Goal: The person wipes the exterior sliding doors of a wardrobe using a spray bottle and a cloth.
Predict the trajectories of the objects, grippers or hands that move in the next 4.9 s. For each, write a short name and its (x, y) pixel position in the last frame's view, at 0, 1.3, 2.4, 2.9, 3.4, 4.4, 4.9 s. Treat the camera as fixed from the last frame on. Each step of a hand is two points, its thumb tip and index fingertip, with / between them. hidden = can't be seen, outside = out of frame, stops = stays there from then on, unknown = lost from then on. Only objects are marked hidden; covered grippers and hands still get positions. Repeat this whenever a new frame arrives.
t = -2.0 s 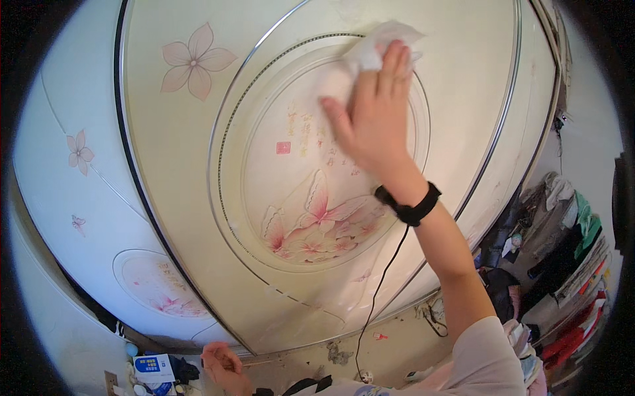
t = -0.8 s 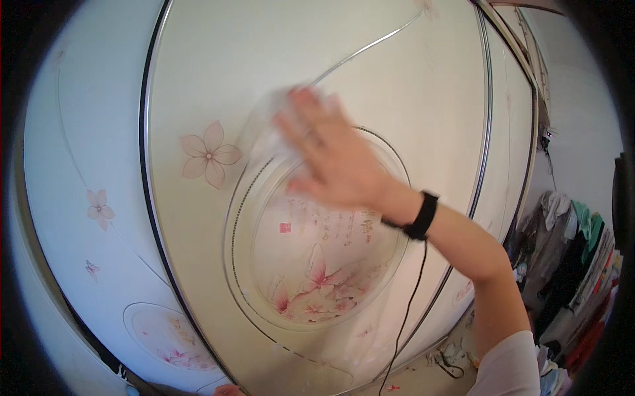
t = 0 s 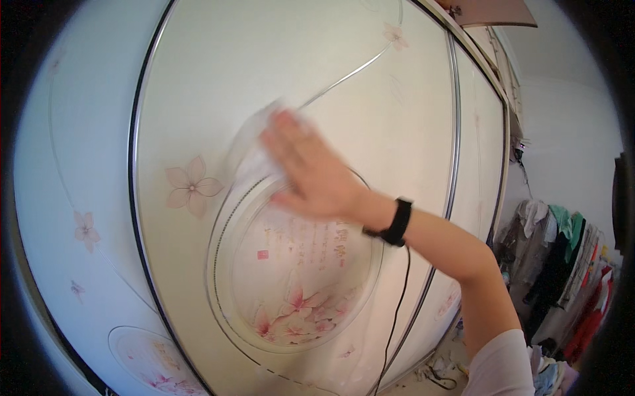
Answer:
white wiping cloth: (266, 141) outside (293, 145) (256, 213) (190, 325) (229, 367) (247, 319)
right hand: (281, 191)/(276, 128) (246, 18)/outside (271, 209)/(288, 148) (247, 269)/(252, 206) (221, 358)/(187, 314) (255, 392)/(227, 363) (259, 358)/(251, 319)

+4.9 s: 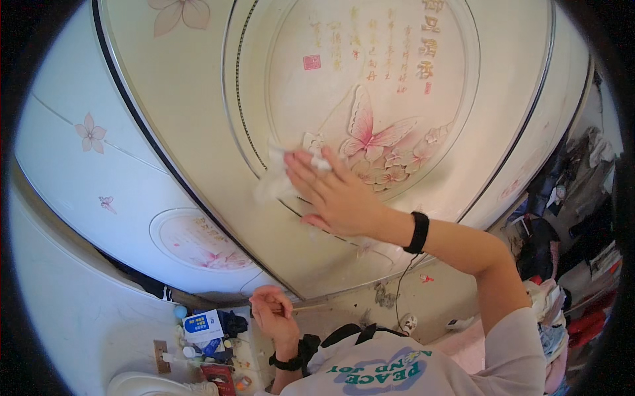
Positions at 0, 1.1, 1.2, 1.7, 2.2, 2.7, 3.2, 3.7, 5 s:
white wiping cloth: (291, 169) (320, 177) (323, 189) (322, 161) (378, 131) (379, 135) (381, 128) (398, 109) (444, 76)
left hand: (247, 299)/(277, 292) (236, 312)/(260, 302) (235, 310)/(258, 300) (240, 308)/(265, 298) (240, 303)/(267, 297) (250, 291)/(278, 287) (247, 294)/(276, 290) (246, 296)/(273, 289) (253, 295)/(281, 291)
right hand: (306, 222)/(295, 169) (312, 220)/(323, 172) (317, 227)/(324, 182) (311, 208)/(325, 156) (342, 178)/(374, 129) (359, 178)/(381, 132) (361, 172)/(382, 121) (373, 158)/(400, 105) (411, 111)/(448, 66)

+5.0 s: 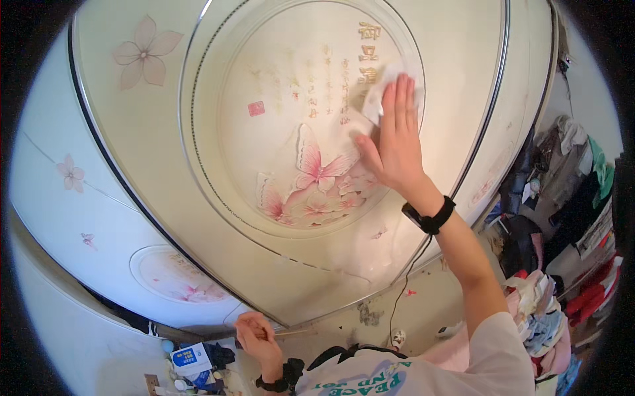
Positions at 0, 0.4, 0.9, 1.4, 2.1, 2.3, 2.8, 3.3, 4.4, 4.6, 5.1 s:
white wiping cloth: (388, 99) (219, 142) (243, 47) (273, 76) (283, 220) (325, 175) (298, 239) (231, 199) (313, 240) (283, 242) (330, 237)
thin wooden stick: (292, 332) (287, 339) (279, 342) (277, 342) (281, 336) (278, 337) (281, 330) (275, 337) (276, 330) (271, 336) (287, 329)
left hand: (230, 323)/(257, 318) (227, 329)/(251, 323) (223, 338)/(246, 331) (222, 337)/(245, 329) (224, 329)/(249, 323) (223, 329)/(248, 324) (230, 320)/(257, 316) (219, 331)/(242, 324) (220, 319)/(245, 313) (213, 326)/(237, 320) (232, 313)/(258, 310)
right hand: (358, 138)/(391, 88) (233, 203)/(214, 129) (227, 114)/(251, 27) (261, 146)/(269, 68) (286, 259)/(290, 212) (304, 216)/(329, 167) (303, 264)/(301, 230) (236, 251)/(225, 206) (312, 260)/(315, 235) (281, 263)/(282, 235) (339, 247)/(336, 226)

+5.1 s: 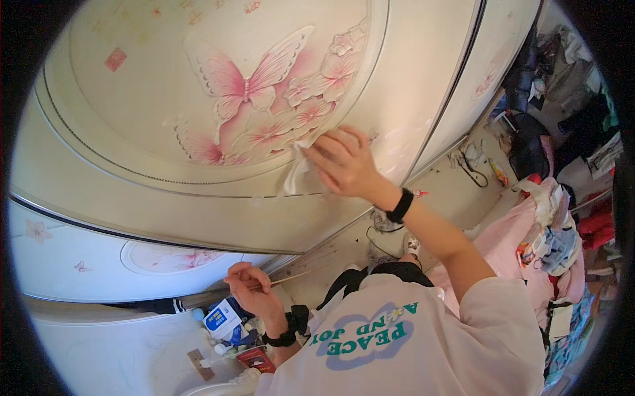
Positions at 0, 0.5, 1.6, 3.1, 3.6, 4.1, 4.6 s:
white wiping cloth: (308, 160) (380, 54) (336, 124) (280, 179) (317, 155) (378, 35) (272, 69)
thin wooden stick: (285, 279) (296, 274) (294, 274) (283, 287) (288, 286) (320, 260) (324, 265)
left hand: (222, 279)/(249, 266) (230, 274)/(257, 261) (229, 272)/(255, 260) (223, 287)/(248, 273) (233, 280)/(258, 269) (259, 261)/(287, 250) (258, 261)/(286, 248)
right hand: (323, 170)/(310, 146) (390, 73)/(376, 51) (305, 159)/(323, 110) (264, 222)/(258, 181) (303, 193)/(297, 155) (348, 80)/(355, 26) (273, 135)/(235, 76)

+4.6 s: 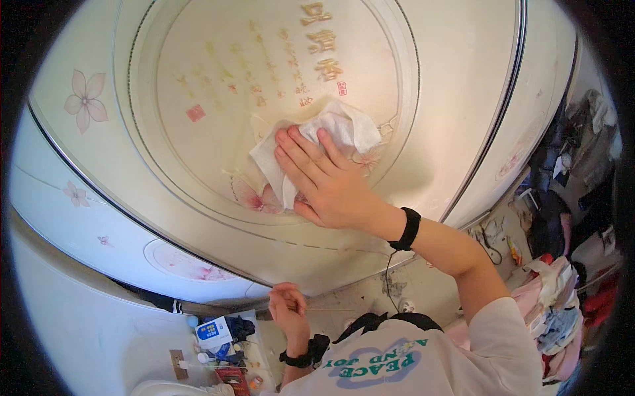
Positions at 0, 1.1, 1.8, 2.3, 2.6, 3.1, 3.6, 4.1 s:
white wiping cloth: (314, 148) (389, 73) outside outside outside hidden outside hidden
thin wooden stick: (321, 309) (348, 300) (380, 286) hidden hidden hidden hidden hidden
left hand: (267, 291)/(293, 288) (298, 276)/(319, 275) (332, 268)/(353, 264) (334, 269)/(356, 266) (324, 272)/(345, 270) (318, 258)/(339, 254) (336, 246)/(359, 241) (323, 252)/(343, 246)
right hand: (304, 199)/(284, 148) (370, 127)/(367, 61) (458, 2)/outside (419, 39)/outside (469, 7)/outside unknown

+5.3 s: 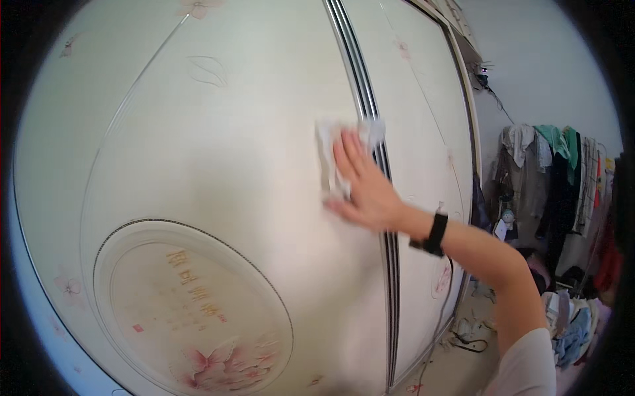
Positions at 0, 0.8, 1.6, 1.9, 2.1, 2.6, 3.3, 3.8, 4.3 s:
white wiping cloth: (346, 151) (286, 206) (309, 209) (311, 229) (330, 153) (350, 269) (351, 264) (308, 344) (347, 258)
right hand: (331, 195)/(342, 137) (284, 263)/(272, 201) (306, 264)/(295, 207) (320, 273)/(296, 229) (312, 206)/(316, 146) (321, 310)/(337, 262) (311, 299)/(342, 251) (300, 375)/(294, 340) (311, 299)/(338, 250)

